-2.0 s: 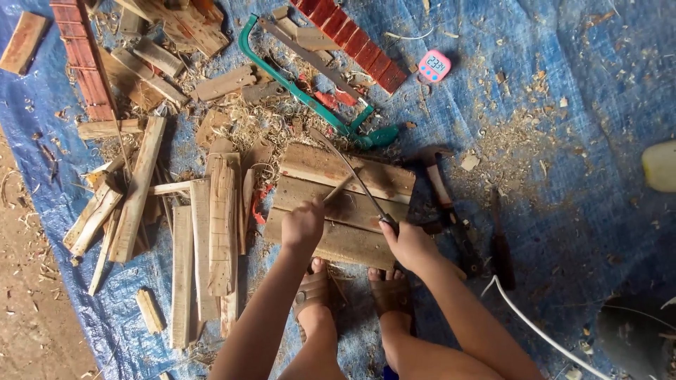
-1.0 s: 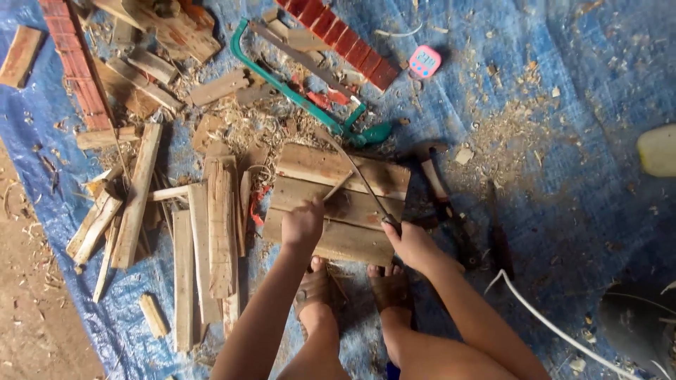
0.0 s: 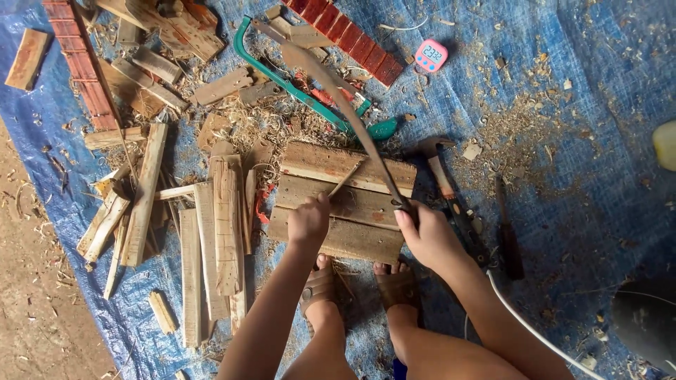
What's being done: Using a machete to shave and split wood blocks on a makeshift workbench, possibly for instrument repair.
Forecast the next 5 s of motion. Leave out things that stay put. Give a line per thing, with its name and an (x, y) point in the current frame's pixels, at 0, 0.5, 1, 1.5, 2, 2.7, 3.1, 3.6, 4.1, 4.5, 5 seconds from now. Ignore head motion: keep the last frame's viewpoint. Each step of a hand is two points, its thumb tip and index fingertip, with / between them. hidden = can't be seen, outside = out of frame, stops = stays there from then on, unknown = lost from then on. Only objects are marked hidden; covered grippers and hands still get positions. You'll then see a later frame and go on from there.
hooked machete: (389, 182) (385, 207) (387, 209) (397, 189) (388, 204) (393, 211) (392, 210) (392, 209) (391, 203) (408, 202) (405, 206)
short wooden slat: (336, 190) (338, 195) (342, 201) (342, 199) (340, 198) (344, 202) (343, 200) (344, 199) (332, 198) (248, 222) (218, 230)
left hand: (319, 207)/(319, 211) (324, 213)/(324, 214) (334, 221)/(331, 225) (329, 222)/(328, 225) (326, 221)/(326, 226) (330, 219)/(332, 222) (331, 216)/(330, 218) (330, 213)/(330, 214) (326, 217)/(319, 218) (265, 240)/(262, 254) (220, 251)/(223, 256)
right hand: (399, 215)/(403, 215) (391, 233)/(408, 243) (391, 230)/(411, 228) (405, 219)/(415, 220) (398, 224)/(402, 245) (400, 232)/(413, 242) (400, 228)/(402, 253) (402, 228)/(401, 252) (400, 224)/(397, 245) (408, 227)/(423, 227) (406, 240)/(423, 248)

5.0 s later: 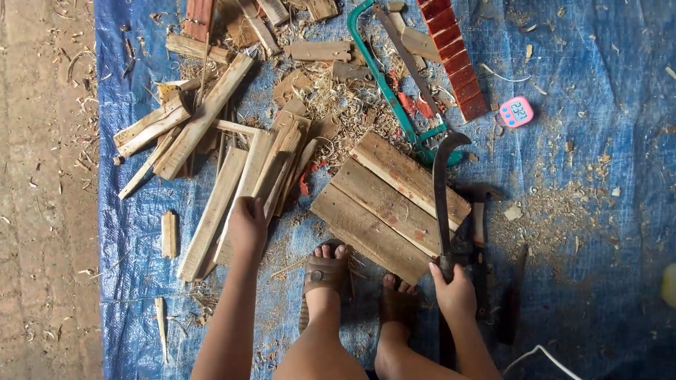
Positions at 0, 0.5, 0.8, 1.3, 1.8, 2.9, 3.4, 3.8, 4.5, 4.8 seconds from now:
hooked machete: (444, 234) (450, 238) (452, 241) (452, 240) (452, 242) (448, 241) (464, 233) (434, 224) stops
short wooden slat: (266, 179) (261, 186) (254, 187) (248, 189) stops
notched wooden plank: (281, 164) (281, 164) (281, 164) (281, 164) (275, 175) (336, 166) (370, 187) (372, 194) (373, 195) (379, 193)
left hand: (258, 200)/(257, 206) (250, 205)/(251, 213) (273, 212)/(242, 204) (240, 211)/(234, 210) (275, 227)/(250, 203) (311, 211)/(299, 213) (334, 216)/(330, 204) (338, 216)/(336, 202) (358, 211)/(350, 198) (368, 203)/(359, 200)
right hand: (433, 266)/(443, 280) (440, 266)/(450, 276) (444, 270)/(451, 277) (438, 271)/(453, 275) (441, 277)/(455, 273) (438, 272)/(455, 267) (454, 261)/(447, 259) (437, 249)/(433, 269) (442, 240)/(436, 263) (444, 239)/(437, 262)

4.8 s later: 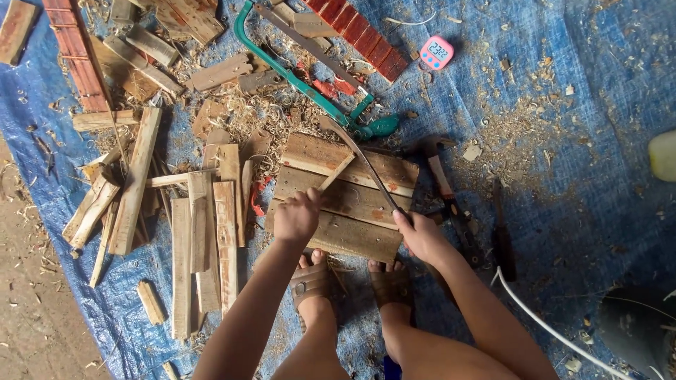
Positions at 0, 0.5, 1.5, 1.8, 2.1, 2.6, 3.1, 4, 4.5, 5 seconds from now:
notched wooden plank: (319, 191) (319, 186) (322, 190) (324, 190) (323, 189) (322, 188) (321, 188) (325, 188) (304, 210) (303, 217)
left hand: (319, 202)/(308, 203) (315, 197)/(306, 203) (322, 203)/(307, 206) (322, 203)/(310, 208) (324, 201)/(310, 208) (322, 200)/(310, 205) (322, 198)/(309, 205) (322, 198)/(312, 202) (328, 218)/(300, 204) (325, 218)/(307, 214)

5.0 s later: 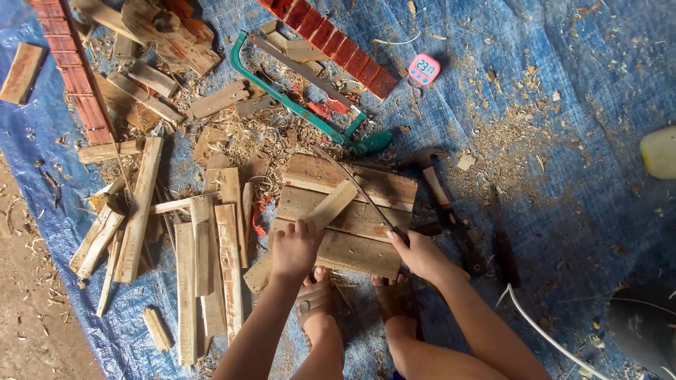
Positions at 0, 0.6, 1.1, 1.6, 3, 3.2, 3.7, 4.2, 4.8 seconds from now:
hooked machete: (381, 216) (382, 215) (389, 215) (391, 215) (389, 211) (390, 213) (402, 201) (394, 214) (388, 218)
notched wooden plank: (304, 233) (317, 227) (324, 222) (325, 220) (323, 216) (324, 216) (326, 217) (328, 218) (324, 225)
right hand: (394, 233)/(404, 243) (396, 229)/(402, 243) (398, 232)/(405, 254) (400, 232)/(405, 259) (399, 229)/(405, 245) (399, 229)/(405, 248) (404, 232)/(411, 229) (405, 231)/(410, 251) (393, 235)/(398, 256)

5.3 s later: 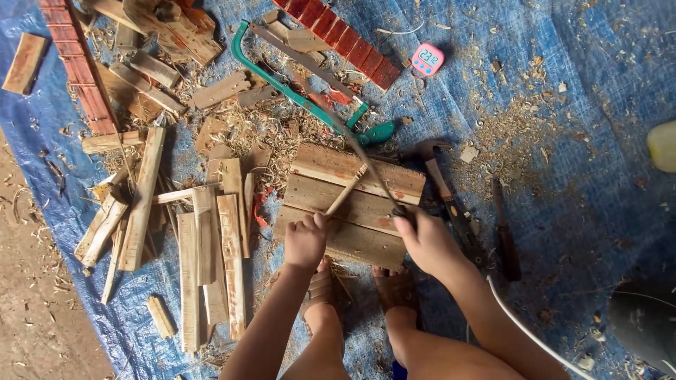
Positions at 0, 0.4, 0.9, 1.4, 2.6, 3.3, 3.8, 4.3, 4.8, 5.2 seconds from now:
hooked machete: (387, 192) (392, 207) (386, 206) (385, 204) (388, 206) (388, 210) (387, 190) (374, 207) (382, 189) (389, 200)
notched wooden plank: (325, 216) (330, 217) (337, 216) (334, 221) (337, 226) (334, 228) (328, 221) (320, 224) (323, 217) (328, 213)
right hand: (396, 221)/(402, 226) (400, 223)/(409, 237) (393, 226)/(409, 235) (393, 222)/(406, 235) (397, 225)/(407, 240) (396, 227)/(406, 241) (397, 217)/(399, 223) (378, 226)/(394, 240) (392, 217)/(399, 224) (397, 216)/(405, 237)

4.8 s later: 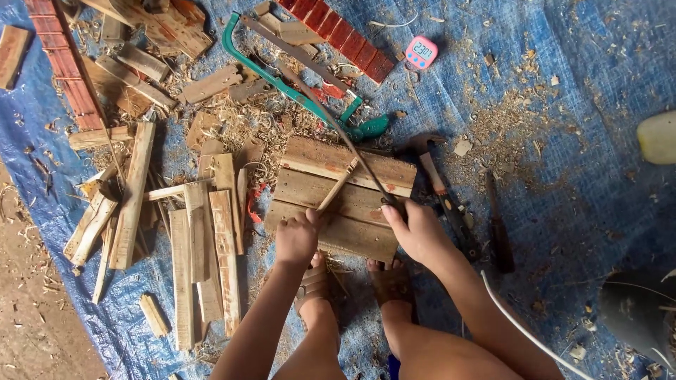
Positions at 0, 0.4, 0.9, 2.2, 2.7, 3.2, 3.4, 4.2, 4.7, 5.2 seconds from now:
hooked machete: (377, 183) (384, 193) (381, 194) (384, 193) (388, 193) (392, 193) (392, 195) (386, 203) (389, 202) (392, 202)
notched wooden plank: (318, 211) (323, 207) (327, 208) (234, 286) (164, 272) (168, 297) stops
yellowish flat wood piece: (228, 192) (228, 192) (228, 192) (228, 192) (228, 192) (228, 192) (228, 192) (235, 190) (239, 195) (170, 186)
left hand: (320, 222)/(309, 225) (322, 214)/(313, 216) (324, 216)/(312, 217) (270, 268)/(268, 284) (223, 286)/(197, 287) (293, 267)/(290, 262) (292, 259)/(285, 247) (238, 251)/(229, 234) (235, 247)/(233, 237) (194, 236)/(192, 233)
right hand: (387, 210)/(394, 217) (393, 210)/(400, 231) (383, 205)/(388, 236) (387, 211)/(382, 234) (394, 209)/(388, 232) (396, 210)/(391, 231) (397, 212)/(391, 234) stops

